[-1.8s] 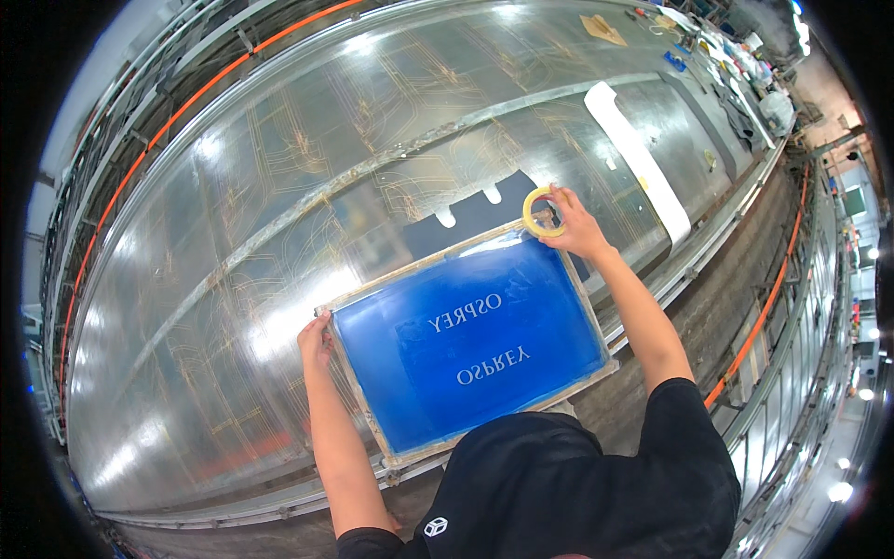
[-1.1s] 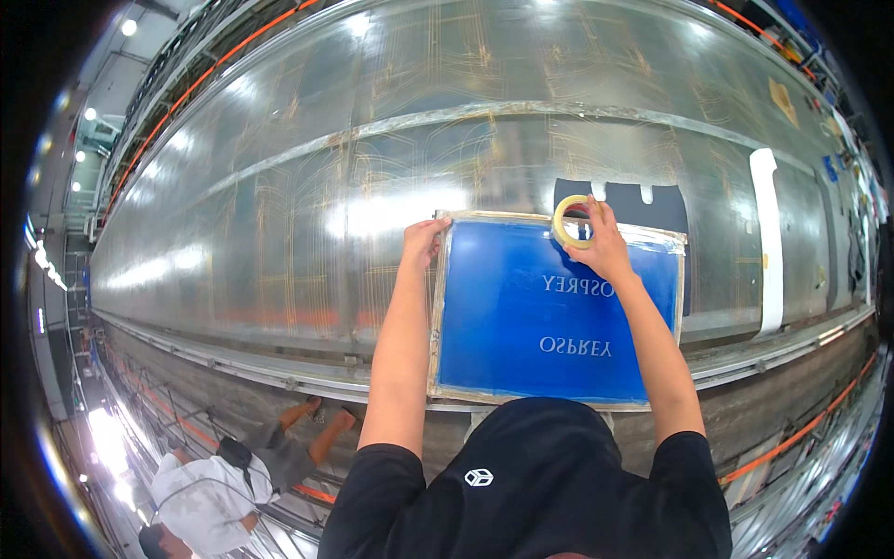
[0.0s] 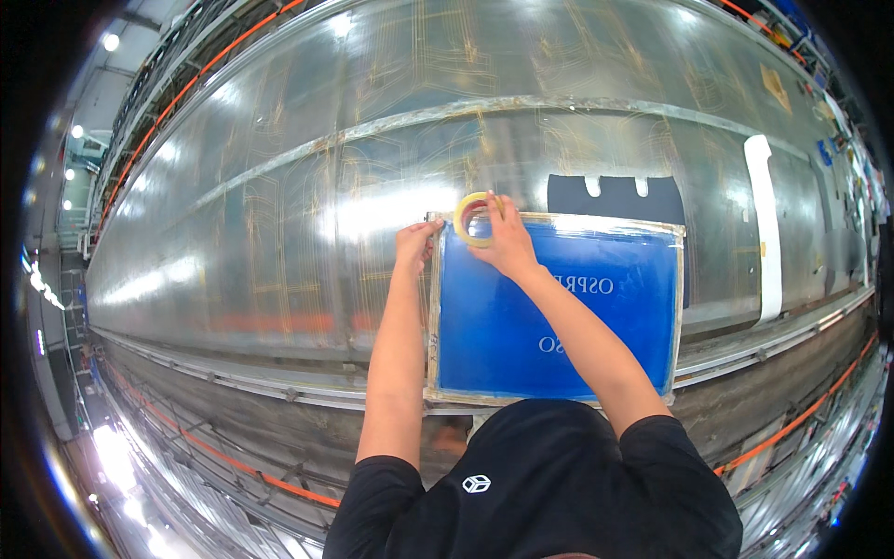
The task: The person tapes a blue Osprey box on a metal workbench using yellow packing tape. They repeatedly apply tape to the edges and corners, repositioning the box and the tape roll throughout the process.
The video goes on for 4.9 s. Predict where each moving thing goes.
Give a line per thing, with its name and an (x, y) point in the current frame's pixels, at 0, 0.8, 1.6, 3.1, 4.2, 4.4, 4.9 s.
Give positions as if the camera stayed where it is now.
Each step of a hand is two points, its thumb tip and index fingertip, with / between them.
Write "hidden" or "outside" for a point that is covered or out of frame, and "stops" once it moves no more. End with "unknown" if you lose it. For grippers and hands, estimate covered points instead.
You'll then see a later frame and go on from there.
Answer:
yellow packing tape roll: (478, 219) (431, 224) (730, 259) (723, 256) (628, 208) (693, 212) (725, 252)
left hand: (442, 221)/(436, 226) (397, 239)/(394, 233) (429, 226)/(414, 219) (434, 229)/(417, 219) (552, 251)/(550, 224) (553, 252)/(552, 225) (474, 251)/(456, 226)
right hand: (478, 248)/(497, 191) (421, 244)/(441, 196) (713, 265)/(738, 249) (611, 253)/(608, 221) (618, 239)/(615, 197) (678, 237)/(682, 202) (706, 264)/(731, 245)

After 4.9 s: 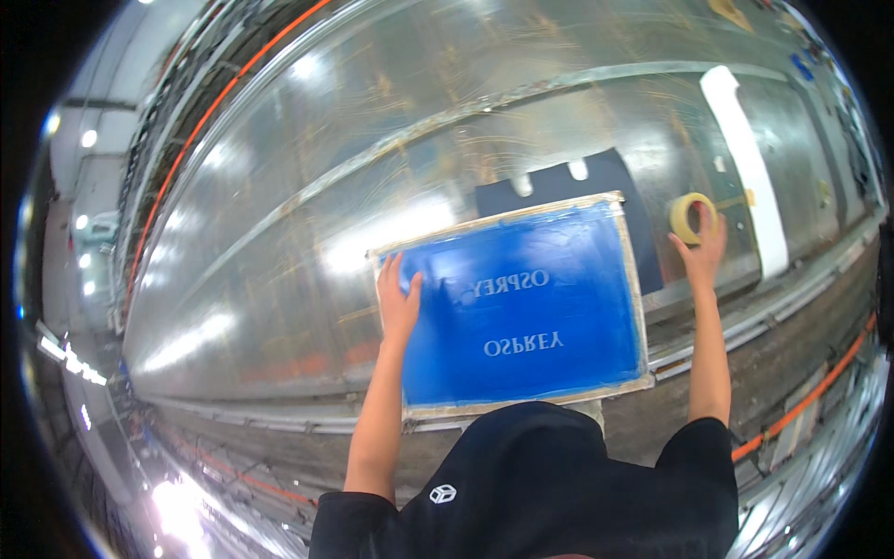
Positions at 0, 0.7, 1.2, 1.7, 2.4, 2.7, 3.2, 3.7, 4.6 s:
blue Osprey screen-printing frame: (514, 307) (489, 268) (438, 131) (435, 277) (494, 264) (493, 265) (478, 279) (484, 285) (484, 285)
yellow packing tape roll: (693, 218) (693, 223) (693, 227) (693, 227) (693, 227) (693, 227) (695, 218) (577, 445) (513, 457)
left hand: (419, 278)/(400, 258) (360, 339)/(388, 327) (379, 382)/(425, 333) (352, 363)/(373, 352) (419, 342)/(424, 338) (414, 363)/(396, 353) (436, 398)/(414, 387) (538, 440)/(551, 378) (488, 451)/(492, 431)
right hand: (678, 234)/(703, 208) (790, 354)/(756, 262) (531, 352)/(516, 307) (551, 335)/(551, 324) (592, 318)/(602, 324) (629, 296)/(638, 279) (671, 230)/(687, 218) (599, 420)/(559, 388) (527, 425)/(521, 399)

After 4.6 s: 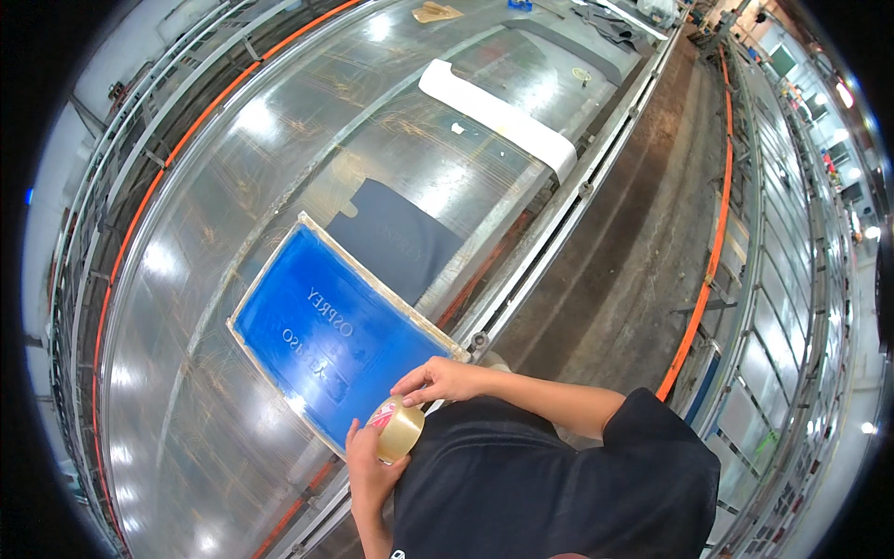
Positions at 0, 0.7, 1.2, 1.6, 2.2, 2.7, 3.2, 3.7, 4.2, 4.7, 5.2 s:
yellow packing tape roll: (394, 428) (393, 428) (390, 434) (388, 447) (383, 468) (358, 479) (339, 478) (346, 479) (339, 480) (267, 536) outside
left hand: (405, 454)/(386, 429) (405, 455)/(385, 434) (411, 455)/(386, 433) (421, 464)/(390, 441) (415, 478)/(392, 466) (368, 480)/(358, 475) (343, 477)/(335, 473) (350, 472)/(343, 471) (348, 471)/(341, 471) (314, 538)/(291, 528) (274, 545)/(256, 536)
right hand: (405, 404)/(396, 393) (406, 398)/(396, 385) (414, 404)/(398, 390) (421, 414)/(420, 410) (428, 441)/(427, 426) (441, 384)/(446, 380) (458, 338)/(467, 332) (466, 331)/(473, 327) (470, 324)/(476, 320) (638, 160)/(618, 144) (734, 149)/(714, 128)

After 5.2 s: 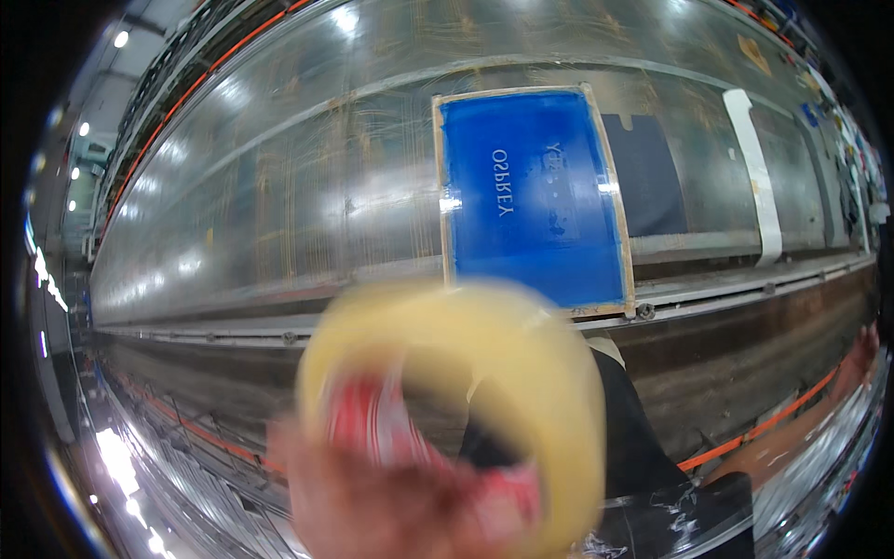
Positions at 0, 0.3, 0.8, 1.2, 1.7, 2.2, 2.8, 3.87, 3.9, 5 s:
yellow packing tape roll: (450, 426) (463, 199) (474, 196) stops
left hand: (426, 359)/(415, 329) (472, 215)/(467, 203) (568, 478)/(554, 390) (571, 510)/(543, 507) (530, 479)/(509, 464) (439, 311)/(433, 312) (443, 320)/(439, 320) (472, 328)/(458, 307) (489, 334)/(482, 310) (484, 328)/(442, 312)
right hand: (870, 367)/(872, 343) (862, 381)/(859, 374) (862, 352)/(867, 331) (863, 300)/(860, 284) (843, 292)/(843, 284) (640, 295)/(644, 296) (636, 298)/(639, 299) (622, 316)/(627, 304) (605, 323)/(605, 309) (612, 301)/(641, 280)

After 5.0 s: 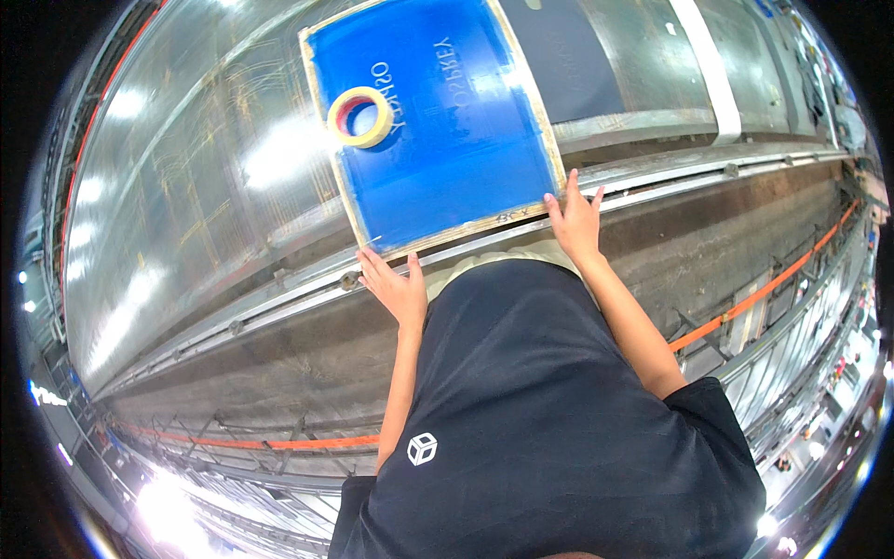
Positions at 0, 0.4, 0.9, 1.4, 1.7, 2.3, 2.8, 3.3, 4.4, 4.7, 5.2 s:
yellow packing tape roll: (360, 117) (360, 117) (360, 117) (360, 117) (360, 117) (360, 117) (359, 115) (425, 244) (302, 263) (307, 260) (317, 244)
left hand: (408, 254)/(360, 249) (388, 257)/(345, 253) (397, 237)/(359, 233) (413, 222)/(373, 203) (461, 206)/(436, 173) (392, 280)/(372, 248) (360, 144)/(357, 118) (442, 261)/(427, 244) (312, 254)/(301, 249) (311, 254)/(305, 250) (326, 237)/(316, 238)
right hand: (545, 197)/(576, 170) (543, 195)/(564, 169) (510, 218)/(500, 190) (518, 168)/(544, 131) (482, 186)/(491, 147) (551, 227)/(539, 187) (451, 206)/(441, 175) (453, 237)/(450, 227) (574, 161)/(577, 164) (562, 166)/(563, 168) (562, 162)/(565, 164)

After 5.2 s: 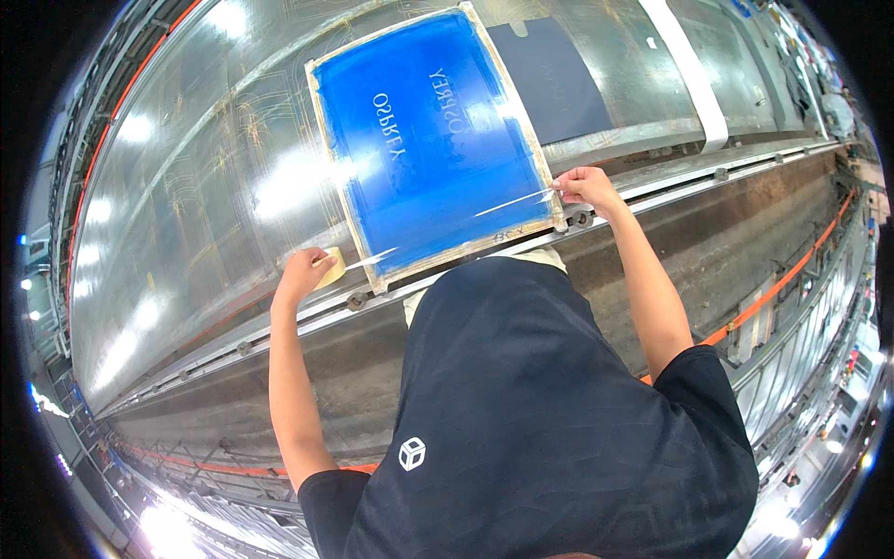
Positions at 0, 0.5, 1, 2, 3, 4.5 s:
yellow packing tape roll: (324, 268) (333, 265) (268, 271) (351, 146) stops
left hand: (332, 262)/(323, 263) (344, 258)/(334, 260) (314, 303)/(296, 283) (371, 160)/(362, 149) (351, 266)/(345, 267) (360, 255)/(360, 257)
right hand: (555, 181)/(558, 184) (562, 182)/(563, 184) (745, 186)/(747, 172) (841, 271)/(836, 270) (737, 170)/(730, 159) (553, 190)/(566, 188)

